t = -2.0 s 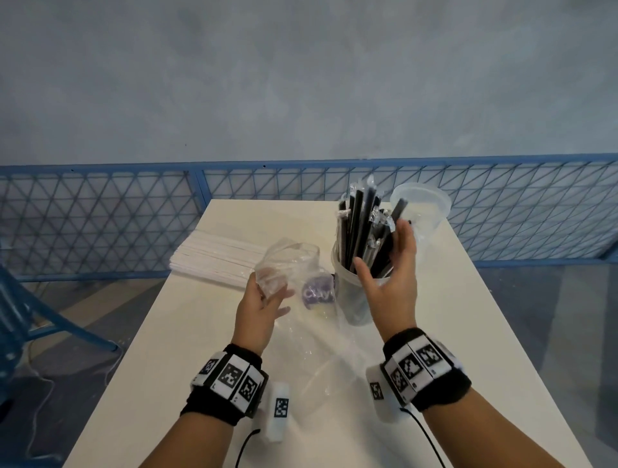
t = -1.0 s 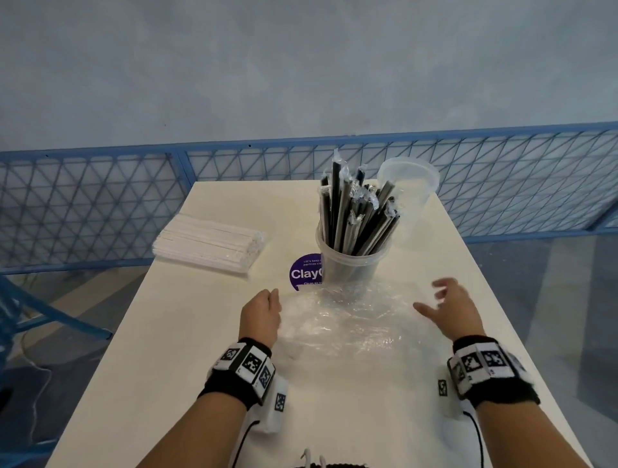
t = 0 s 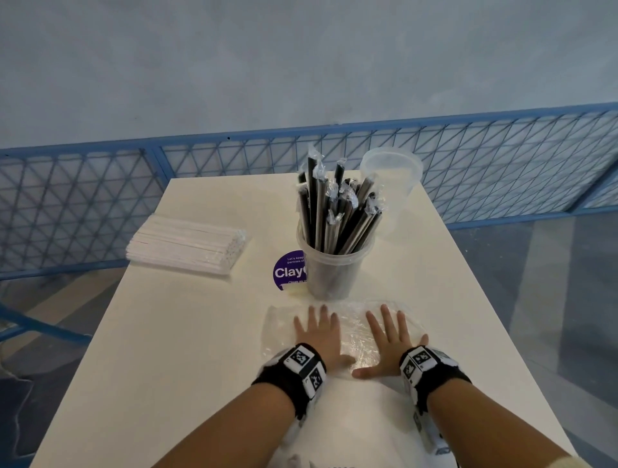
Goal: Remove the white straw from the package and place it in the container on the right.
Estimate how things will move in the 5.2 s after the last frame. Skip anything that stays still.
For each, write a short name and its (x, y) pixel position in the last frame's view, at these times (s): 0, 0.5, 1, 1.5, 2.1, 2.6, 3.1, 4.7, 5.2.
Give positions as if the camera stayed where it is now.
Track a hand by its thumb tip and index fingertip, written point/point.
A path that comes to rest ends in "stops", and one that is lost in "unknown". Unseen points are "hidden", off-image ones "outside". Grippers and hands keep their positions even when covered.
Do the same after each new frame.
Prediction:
empty clear plastic bag: (344, 336) (344, 340) (331, 353) stops
bunch of wrapped black straws: (334, 216) (334, 216) (334, 216) (329, 203) (329, 214) (324, 203) (324, 221) (311, 211) (311, 211)
clear plastic container: (391, 179) (391, 179) (391, 179) (391, 179) (391, 179) (391, 179) (391, 179) (385, 188) (393, 233)
left hand: (351, 358)/(334, 310) (323, 382)/(304, 313) (316, 255)/(284, 189) (332, 233)/(329, 201) (323, 242)/(300, 175) (333, 208)/(308, 143) (328, 218)/(329, 177) unknown
right hand: (352, 378)/(368, 316) (368, 371)/(391, 309) (340, 251)/(379, 202) (320, 222)/(349, 172) (326, 233)/(380, 166) (320, 192)/(358, 148) (320, 212)/(322, 179) (394, 184)/(398, 187) (410, 234)/(410, 229)

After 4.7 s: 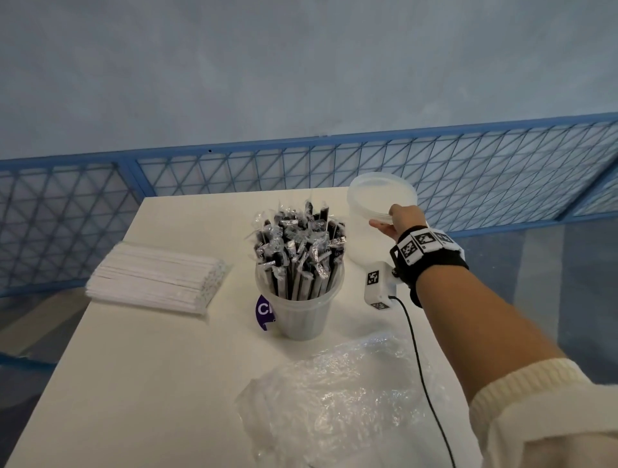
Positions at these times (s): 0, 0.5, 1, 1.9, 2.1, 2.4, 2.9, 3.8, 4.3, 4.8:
clear plastic container: (379, 214) (389, 269) (399, 260) stops
plastic package of white straws: (156, 279) (156, 279) (156, 279) (147, 277) (144, 282) (139, 281) (164, 262) (336, 339) (327, 351) (322, 357)
right hand: (389, 211)/(393, 212) (409, 274)/(408, 265) (258, 361)/(254, 365) (185, 301)/(191, 271) (180, 310)/(191, 283) (153, 302)/(189, 276) (145, 289)/(182, 265) (364, 338)/(359, 298) (357, 349)/(386, 287) (353, 353)/(355, 350)

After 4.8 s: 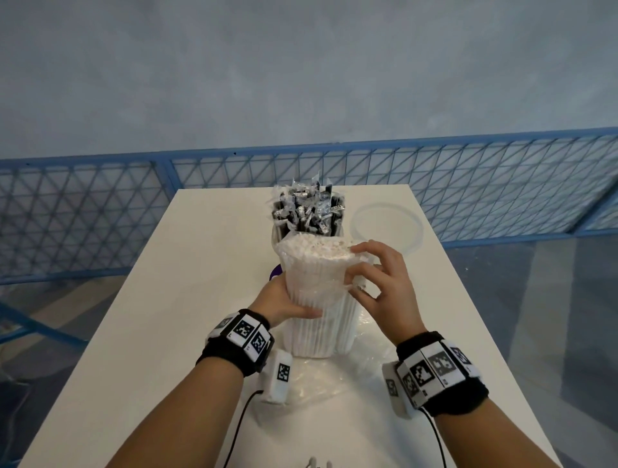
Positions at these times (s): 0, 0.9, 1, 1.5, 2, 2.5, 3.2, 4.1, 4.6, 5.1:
bunch of wrapped white straws: hidden hidden hidden hidden hidden (324, 251) (328, 254) (336, 221) (355, 203) (356, 192)
left hand: (326, 317)/(313, 278) (327, 322)/(314, 280) (328, 324)/(315, 283) (328, 329)/(321, 292) (330, 314)/(324, 283) (326, 306)/(317, 270) (330, 309)/(327, 270) (327, 292)/(320, 270) (322, 288)/(315, 271) (323, 287)/(315, 276)
right hand: (344, 284)/(346, 282) (334, 229)/(319, 210) (327, 243)/(312, 228) (334, 291)/(308, 247) (334, 258)/(318, 251) (312, 237)/(312, 207) (310, 282)/(320, 252) (306, 229)/(316, 218) (312, 230)/(320, 219) (309, 234)/(317, 222)

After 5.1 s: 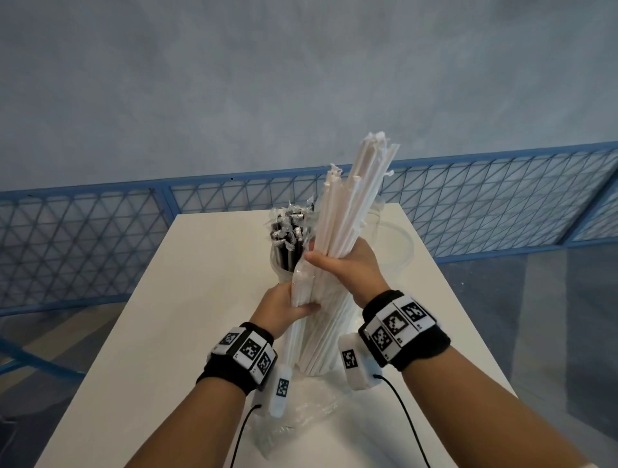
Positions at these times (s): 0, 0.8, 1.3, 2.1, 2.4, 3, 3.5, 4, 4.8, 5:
plastic package of white straws: (321, 314) (319, 313) (315, 313) (317, 306) (318, 306) (320, 306) (319, 306) (307, 309) (306, 314) (309, 315)
bunch of wrapped white straws: (348, 212) (371, 182) (418, 151) (469, 196) (545, 150) (416, 196) (391, 243) stops
left hand: (321, 303)/(313, 293) (320, 299)/(316, 286) (314, 299)/(308, 288) (307, 297)/(300, 287) (308, 297)/(302, 288) (312, 297)/(305, 285) (311, 297)/(304, 286) (316, 320)/(298, 278) (311, 304)/(297, 278) (313, 307)/(300, 277)
right hand: (306, 252)/(313, 241) (320, 230)/(330, 223) (356, 186)/(364, 182) (416, 208)/(417, 210) (464, 162)/(480, 169) (376, 217)/(389, 213) (370, 209)/(386, 199) (336, 273)/(320, 262) (322, 284)/(333, 275) (327, 286)/(343, 270)

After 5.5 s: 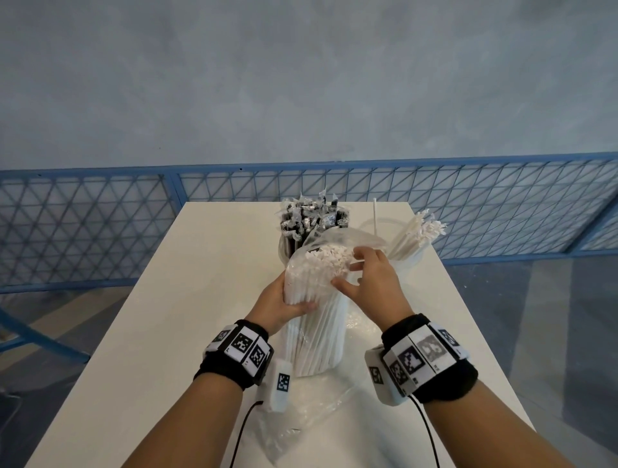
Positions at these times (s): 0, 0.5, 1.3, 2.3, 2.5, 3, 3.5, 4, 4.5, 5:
plastic package of white straws: (316, 309) (309, 300) (310, 301) (311, 301) (311, 301) (309, 301) (309, 297) stops
bunch of wrapped white straws: hidden hidden hidden (335, 280) (344, 271) (342, 258) (381, 226) (426, 217) (397, 227) (373, 217)
left hand: (318, 304)/(309, 270) (314, 304)/(306, 267) (314, 311)/(304, 261) (314, 309)/(311, 273) (314, 307)/(310, 274) (313, 302)/(308, 275) (313, 298)/(305, 278) (309, 295)/(303, 277) stops
right hand: (332, 277)/(350, 244) (321, 283)/(334, 255) (309, 286)/(328, 263) (309, 274)/(320, 263) (323, 256)/(327, 250) (317, 265)/(325, 252) (357, 214)/(366, 209) (406, 202)/(407, 205) (371, 215)/(382, 213) (328, 220)/(352, 206)

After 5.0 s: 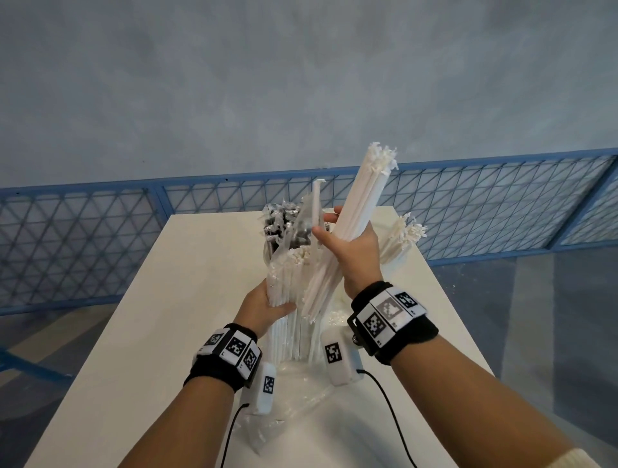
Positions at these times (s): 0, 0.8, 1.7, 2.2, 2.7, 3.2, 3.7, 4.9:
bunch of wrapped white straws: (351, 224) (387, 223) (382, 215) (360, 237) stops
bunch of wrapped white straws: hidden hidden hidden hidden hidden hidden (313, 281) (331, 270)
right hand: (311, 228)/(333, 213) (364, 207)/(376, 206) (361, 211)/(382, 196) (361, 199)/(360, 192) (306, 274)/(315, 243) (291, 283)/(302, 263) (289, 285)/(302, 266) (315, 259)/(324, 237)

